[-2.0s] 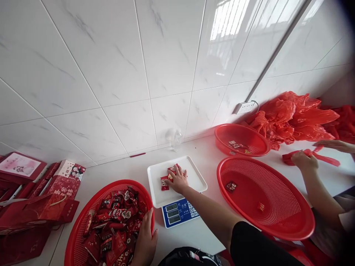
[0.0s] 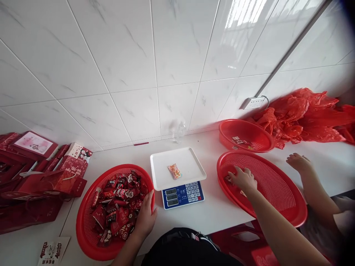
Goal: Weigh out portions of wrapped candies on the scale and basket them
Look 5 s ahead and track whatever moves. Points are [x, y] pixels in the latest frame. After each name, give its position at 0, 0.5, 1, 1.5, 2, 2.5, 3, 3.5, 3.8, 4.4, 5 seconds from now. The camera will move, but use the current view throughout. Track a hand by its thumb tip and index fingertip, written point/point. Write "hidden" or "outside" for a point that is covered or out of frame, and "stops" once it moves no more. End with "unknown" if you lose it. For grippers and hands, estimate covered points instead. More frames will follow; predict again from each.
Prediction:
handful of small red wrapped candies: [240, 185] [250, 195] stops
orange and cream snack packet: [175, 171] [173, 170] [235, 174] [254, 189] stops
red and yellow snack packet: hidden hidden hidden hidden hidden hidden hidden hidden [138, 188] [181, 170] [181, 166]
left hand: [154, 208]/[153, 191] [152, 206]/[149, 193] [141, 213]/[138, 199] [141, 212]/[141, 194] [138, 201]/[139, 199] [137, 203]/[137, 193] [129, 190]/[127, 188] [147, 185]/[142, 182] [135, 192]/[131, 189] [158, 199]/[156, 196] [165, 203]/[163, 195]
right hand: [229, 169]/[233, 165] [175, 173]/[172, 167] [228, 172]/[231, 163] [196, 181]/[195, 173] [196, 185]/[194, 179] [192, 188]/[189, 182] [190, 190]/[188, 184] [189, 193]/[185, 187] [182, 196]/[179, 189] [180, 174]/[178, 175] [177, 183]/[178, 175]

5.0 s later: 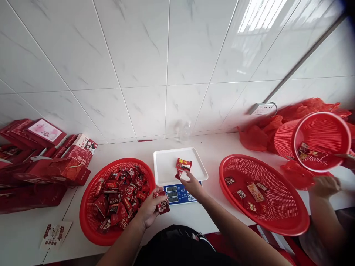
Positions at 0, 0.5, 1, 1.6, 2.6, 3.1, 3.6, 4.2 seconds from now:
red candy packet with white print: [162, 202] [172, 200] [185, 177] [180, 175] stops
small red and pink wrapped candy: hidden [164, 191] [169, 174] [171, 168] stops
left hand: [167, 197]/[165, 190] [174, 191]/[171, 187] [171, 174]/[168, 168] [170, 171]/[170, 162] [133, 195]/[137, 188] [144, 195]/[146, 189] [138, 198]/[140, 193] [139, 192]/[138, 182]
right hand: [179, 180]/[180, 173] [170, 200]/[169, 194] [190, 180]/[190, 172] [187, 191]/[183, 181] [182, 196]/[178, 190] [181, 200]/[178, 193] [182, 203]/[177, 196] [180, 204]/[175, 198]

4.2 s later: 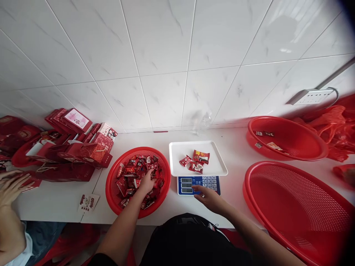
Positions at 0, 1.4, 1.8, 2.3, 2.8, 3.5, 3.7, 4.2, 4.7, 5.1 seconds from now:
red patterned wrapped candy: hidden hidden [164, 171] [193, 156] [190, 151] stops
dark red candy with round logo: hidden hidden hidden [171, 178] [181, 192] [186, 201] [184, 201] [158, 180] hidden hidden
red plastic mesh basket: [300, 211] [300, 211] [300, 211] [300, 211] [300, 211] [300, 211] [300, 211] [300, 211] [291, 189] [284, 182]
left hand: [154, 178]/[154, 169] [156, 178]/[154, 174] [164, 174]/[163, 171] [178, 179]/[176, 174] [191, 195]/[187, 191] [188, 194]/[187, 199] [185, 193]/[185, 199] [166, 187]/[160, 180] [166, 195]/[165, 184] [166, 197]/[166, 185]
right hand: [195, 195]/[190, 188] [194, 197]/[189, 189] [191, 191]/[187, 181] [202, 161]/[201, 157] [185, 193]/[184, 193] [188, 195]/[188, 200] [189, 195]/[184, 199] [228, 181]/[226, 173] [238, 185]/[237, 175] [194, 172]/[193, 158]

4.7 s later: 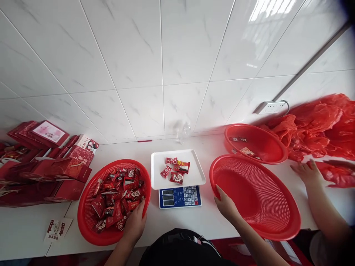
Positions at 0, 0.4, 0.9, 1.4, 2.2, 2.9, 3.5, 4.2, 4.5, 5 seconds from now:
red and yellow snack packet: [183, 166] [183, 166] [184, 164] [184, 161] [234, 186] stops
red candy packet with white print: [176, 178] [176, 178] [177, 171] [185, 164] hidden hidden hidden hidden hidden hidden
small red and pink wrapped candy: [166, 172] [166, 172] [166, 172] [166, 172] [166, 172] [201, 173] [218, 184] stops
red patterned wrapped candy: [171, 161] [171, 161] [171, 161] [171, 161] [171, 161] [202, 173] [232, 207] stops
small red square candy: hidden hidden hidden hidden hidden hidden hidden [129, 186] [153, 186] [168, 170]
dark red wrapped candy: hidden hidden hidden hidden hidden hidden hidden [137, 188] [159, 190] [177, 165]
left hand: [145, 212]/[145, 199] [145, 214]/[146, 200] [145, 213]/[144, 200] [148, 212]/[144, 201] [142, 203]/[145, 202] [138, 212]/[137, 197] [134, 204]/[138, 189] [135, 185]/[136, 183] [157, 183]/[158, 180] [139, 188]/[139, 185]
right hand: [215, 194]/[215, 183] [173, 184]/[174, 169] [176, 174]/[174, 171] [185, 164]/[183, 165] [166, 173]/[167, 161] [197, 173]/[197, 167] [181, 188]/[178, 181] [168, 196]/[166, 189] [160, 193]/[159, 187] [178, 165]/[178, 164]

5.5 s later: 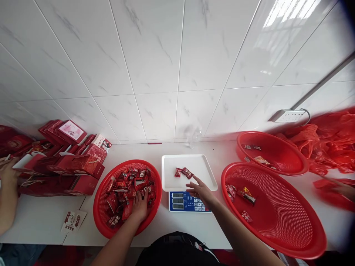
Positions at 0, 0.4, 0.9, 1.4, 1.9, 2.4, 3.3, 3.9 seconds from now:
bunch of red candy packets: hidden [142, 191] [137, 198] [175, 202] [173, 198] [193, 182] [189, 177] [187, 178]
bright red-orange wrapped candy: hidden hidden hidden [167, 209] [168, 207] [167, 202] [163, 209] [173, 214]
left hand: [148, 208]/[147, 190] [144, 195]/[146, 190] [143, 190]/[143, 188] [174, 200]/[174, 198] [174, 196]/[171, 196] [171, 191]/[168, 192] [170, 200]/[168, 199] [176, 212]/[174, 199]
right hand: [189, 181]/[192, 175] [187, 194]/[186, 189] [182, 197]/[180, 194] [180, 195]/[178, 191] [181, 195]/[179, 192] [197, 182]/[196, 180] [192, 176]/[193, 177] [175, 207]/[174, 209]

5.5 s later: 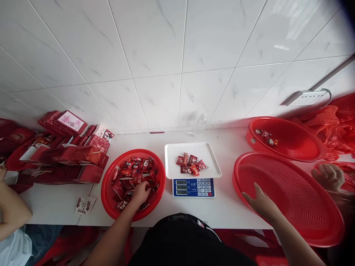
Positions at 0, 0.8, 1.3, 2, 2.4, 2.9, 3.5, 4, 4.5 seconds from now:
dark red wrapped candy: [192, 160] [192, 160] [192, 160] [192, 160] [192, 160] [184, 155] [197, 156] [245, 167] [245, 167]
bunch of red candy packets: [190, 166] [190, 166] [183, 161] [232, 158] [253, 193] stops
red plastic mesh basket: [287, 198] [275, 196] stops
left hand: [149, 188]/[150, 187] [152, 188]/[153, 183] [153, 189]/[154, 186] [155, 188]/[157, 185] [157, 188]/[159, 184] [150, 194]/[152, 190] [150, 190]/[151, 185] [159, 180]/[154, 170] [150, 183]/[152, 179]
right hand: [244, 190]/[254, 183] [194, 166]/[199, 156] [180, 164]/[180, 160] [230, 156]/[227, 158] [217, 169]/[220, 161] [177, 163]/[177, 159] [197, 153]/[196, 153] [224, 186]/[228, 176] [229, 187]/[230, 176]

